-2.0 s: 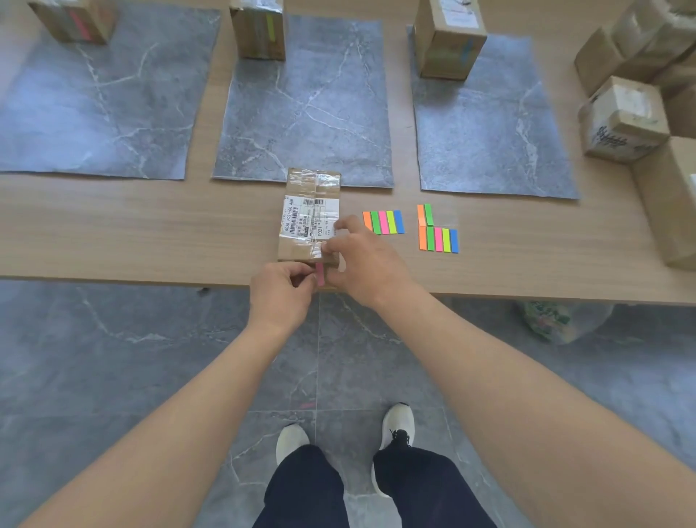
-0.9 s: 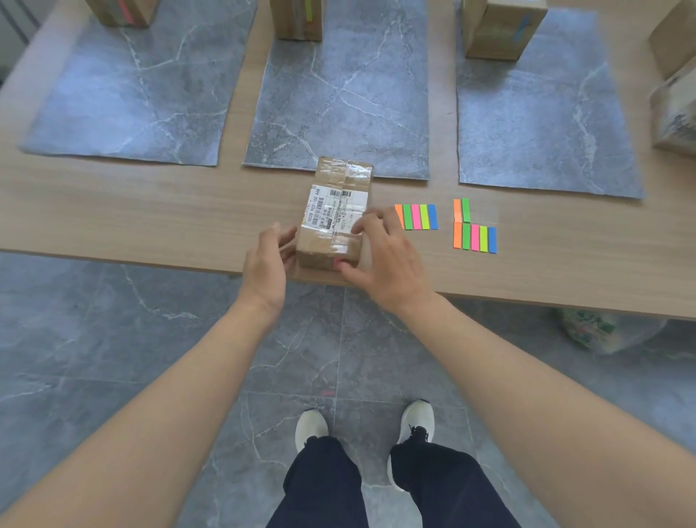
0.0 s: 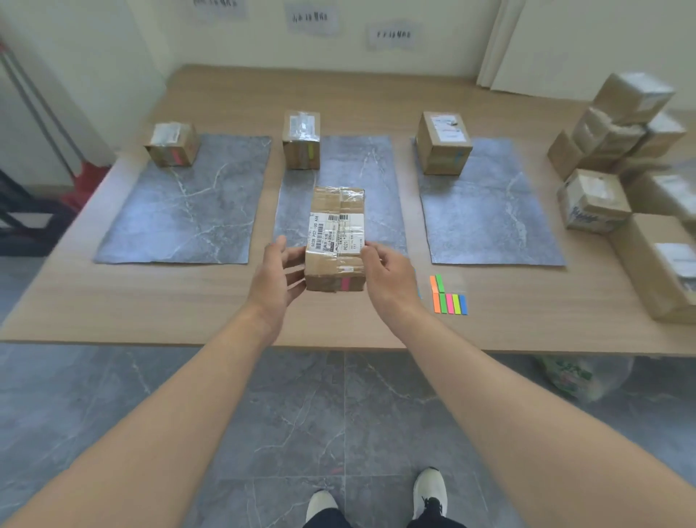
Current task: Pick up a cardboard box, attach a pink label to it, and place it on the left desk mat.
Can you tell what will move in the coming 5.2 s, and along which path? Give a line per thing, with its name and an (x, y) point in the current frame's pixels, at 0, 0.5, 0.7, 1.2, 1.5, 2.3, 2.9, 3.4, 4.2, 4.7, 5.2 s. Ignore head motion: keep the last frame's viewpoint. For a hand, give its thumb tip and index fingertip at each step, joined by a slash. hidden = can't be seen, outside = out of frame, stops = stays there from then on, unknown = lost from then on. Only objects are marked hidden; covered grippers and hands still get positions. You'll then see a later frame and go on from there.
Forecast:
small taped cardboard box with white shipping label: (335, 238) (333, 135) (340, 87) (353, 7) (284, 28) (147, 70) (180, 84) (205, 121) (219, 145) stops
pink sticky label: (346, 283) (346, 188) (357, 135) (390, 40) (308, 59) (133, 92) (175, 100) (200, 135) (215, 158) stops
left hand: (282, 238)/(316, 250) (237, 93)/(298, 128) (230, 6)/(304, 62) outside outside outside/(76, 39) (96, 44)/(134, 69) (149, 90)/(167, 102) (168, 113)/(188, 130) (166, 113)/(186, 129) (128, 60)/(154, 77)
right hand: (369, 249)/(347, 255) (380, 128)/(390, 166) (403, 57)/(423, 96) outside/(433, 16) outside/(361, 14) (116, 20)/(133, 70) (174, 54)/(169, 76) (197, 97)/(191, 106) (216, 131)/(209, 129) (217, 125)/(225, 133) (195, 74)/(188, 85)

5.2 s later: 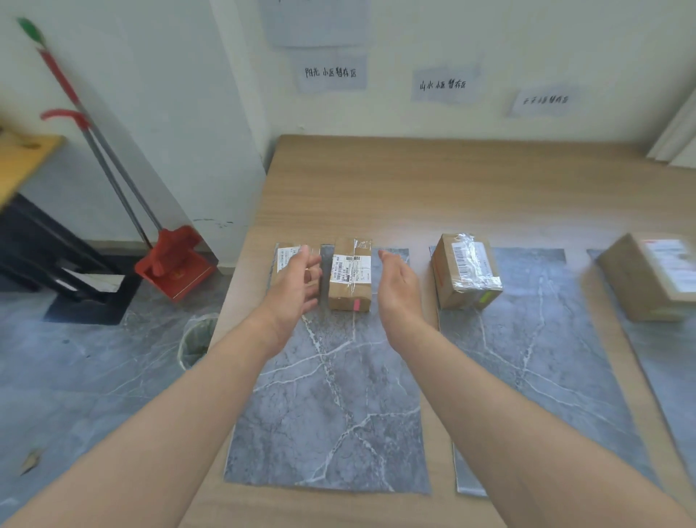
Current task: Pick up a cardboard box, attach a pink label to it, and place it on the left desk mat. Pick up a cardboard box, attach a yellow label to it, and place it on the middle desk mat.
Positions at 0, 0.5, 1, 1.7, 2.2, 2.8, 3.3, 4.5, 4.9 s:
left hand: (304, 249)/(327, 256) (294, 209)/(330, 218) (254, 420)/(341, 374) unknown
right hand: (391, 258)/(372, 263) (441, 236)/(403, 228) outside/(472, 467) unknown

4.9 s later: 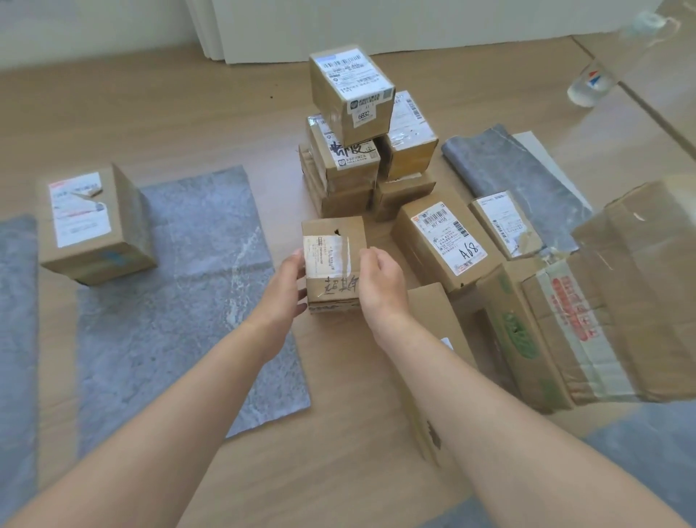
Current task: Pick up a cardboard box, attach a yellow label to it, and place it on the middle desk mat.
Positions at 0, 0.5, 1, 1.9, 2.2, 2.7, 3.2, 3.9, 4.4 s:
small cardboard box with black handwriting: (334, 263) (315, 224) (178, 132) hidden hidden hidden hidden outside outside
left hand: (297, 251)/(322, 254) (240, 200)/(282, 210) unknown
right hand: (367, 253)/(355, 274) (372, 199)/(333, 216) unknown

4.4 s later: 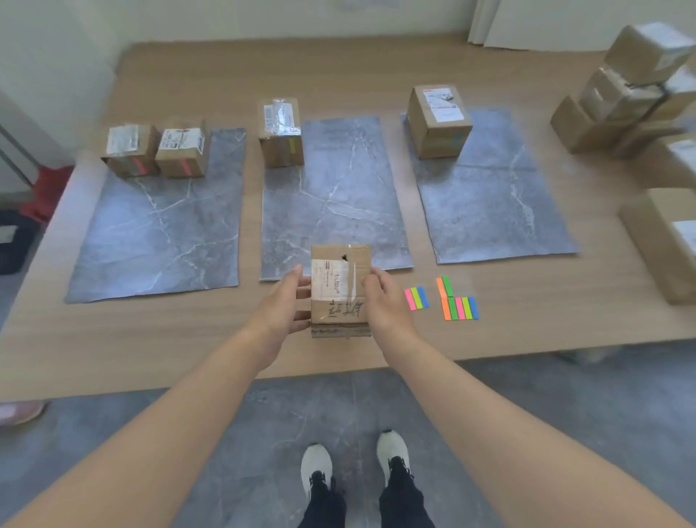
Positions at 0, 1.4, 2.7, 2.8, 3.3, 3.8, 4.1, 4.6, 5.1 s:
small cardboard box with black handwriting: (340, 290) (331, 313) stops
yellow sticky label: (416, 297) (416, 297) (416, 295) (420, 278) (396, 265) (350, 315) (345, 358) stops
left hand: (297, 268)/(320, 282) (389, 276)/(403, 279) (413, 319)/(422, 301) (415, 320)/(421, 302) (389, 268)/(394, 274) (347, 313)/(346, 319) (340, 351)/(343, 360) (341, 359)/(345, 362) (341, 360)/(342, 365)
right hand: (367, 280)/(352, 288) (425, 300)/(412, 286) (424, 283)/(419, 285) (429, 273)/(426, 275) (404, 275)/(408, 272) (369, 329)/(369, 304) (387, 353)/(361, 323) (360, 360)/(353, 344) (354, 354)/(356, 345)

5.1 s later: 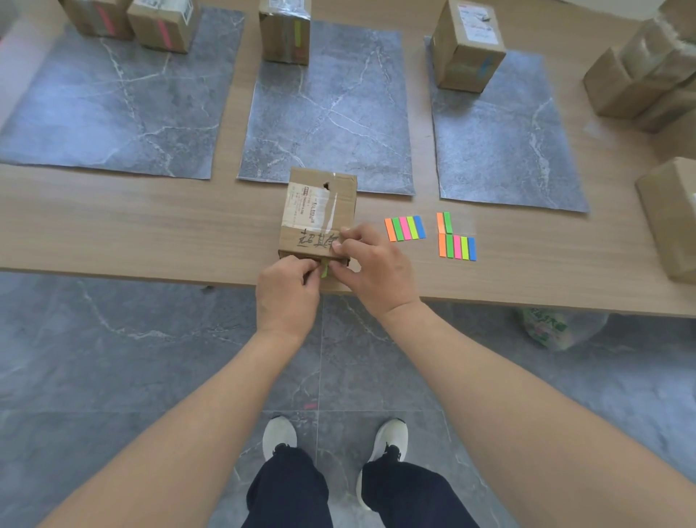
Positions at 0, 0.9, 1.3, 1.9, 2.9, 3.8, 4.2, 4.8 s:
small cardboard box with black handwriting: (318, 221) (318, 220) (316, 218) (319, 142) outside outside outside (351, 24)
yellow sticky label: (325, 268) (322, 265) (320, 262) (326, 189) hidden outside outside (355, 38)
left hand: (319, 267)/(319, 274) (269, 259)/(276, 260) (261, 226)/(292, 220) (240, 113)/(287, 125) unknown
right hand: (336, 264)/(340, 254) (327, 267)/(339, 250) (338, 244)/(354, 220) (363, 148)/(332, 150) unknown

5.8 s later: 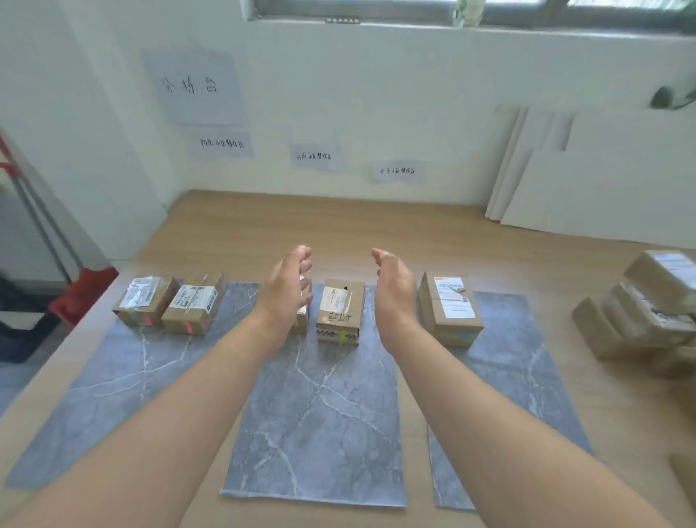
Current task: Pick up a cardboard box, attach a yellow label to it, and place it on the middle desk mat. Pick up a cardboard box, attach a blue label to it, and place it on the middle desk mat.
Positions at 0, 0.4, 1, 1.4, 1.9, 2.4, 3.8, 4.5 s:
left hand: (305, 245)/(311, 249) (254, 148)/(278, 160) (102, 187)/(204, 204) (470, 391)/(515, 393) unknown
right hand: (383, 257)/(372, 250) (398, 174)/(369, 172) (341, 291)/(311, 263) outside unknown

